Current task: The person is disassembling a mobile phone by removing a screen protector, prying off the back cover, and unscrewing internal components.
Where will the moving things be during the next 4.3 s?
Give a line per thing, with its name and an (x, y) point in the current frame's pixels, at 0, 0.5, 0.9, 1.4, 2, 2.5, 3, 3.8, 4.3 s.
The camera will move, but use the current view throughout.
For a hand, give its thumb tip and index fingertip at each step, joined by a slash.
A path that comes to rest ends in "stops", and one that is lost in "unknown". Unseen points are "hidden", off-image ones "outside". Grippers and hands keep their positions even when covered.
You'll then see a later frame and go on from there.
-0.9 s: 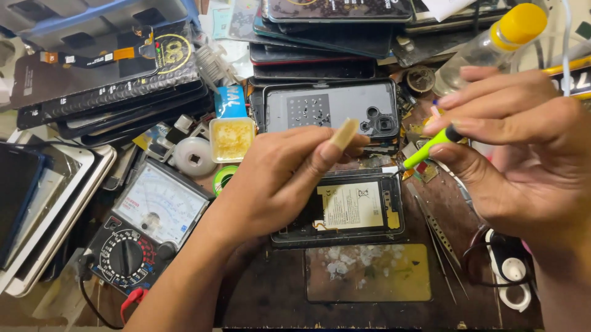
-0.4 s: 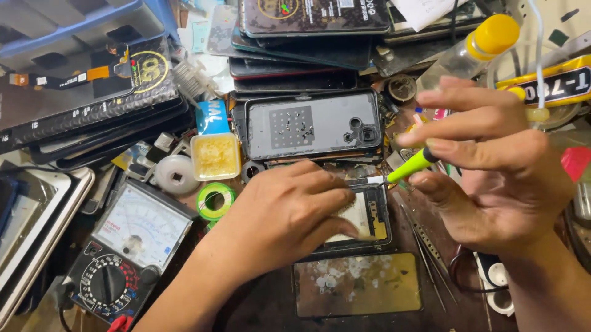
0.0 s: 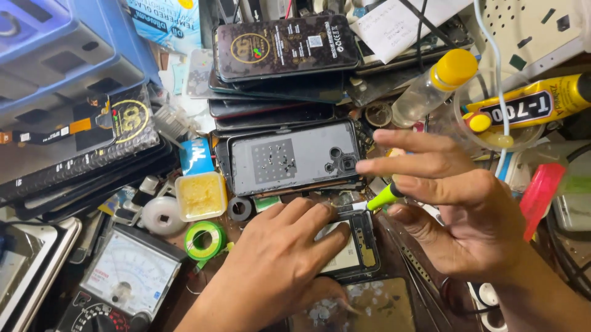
green precision screwdriver: (382, 197) (387, 193) (387, 210) (393, 221) (391, 210) (387, 202) (391, 197) (423, 164) (364, 175)
left hand: (349, 295)/(336, 240) (346, 282)/(338, 241) (350, 287)/(340, 243) (355, 298)/(345, 242) (330, 317)/(338, 240) (310, 299)/(278, 228) (308, 296)/(261, 228) (307, 302)/(277, 233) (303, 293)/(273, 234)
right hand: (398, 209)/(410, 194) (390, 205)/(396, 175) (389, 216)/(390, 192) (384, 218)/(415, 213) (396, 214)/(421, 197) (394, 207)/(416, 188) (382, 199)/(398, 189) (401, 169)/(458, 137) (356, 183)/(386, 174)

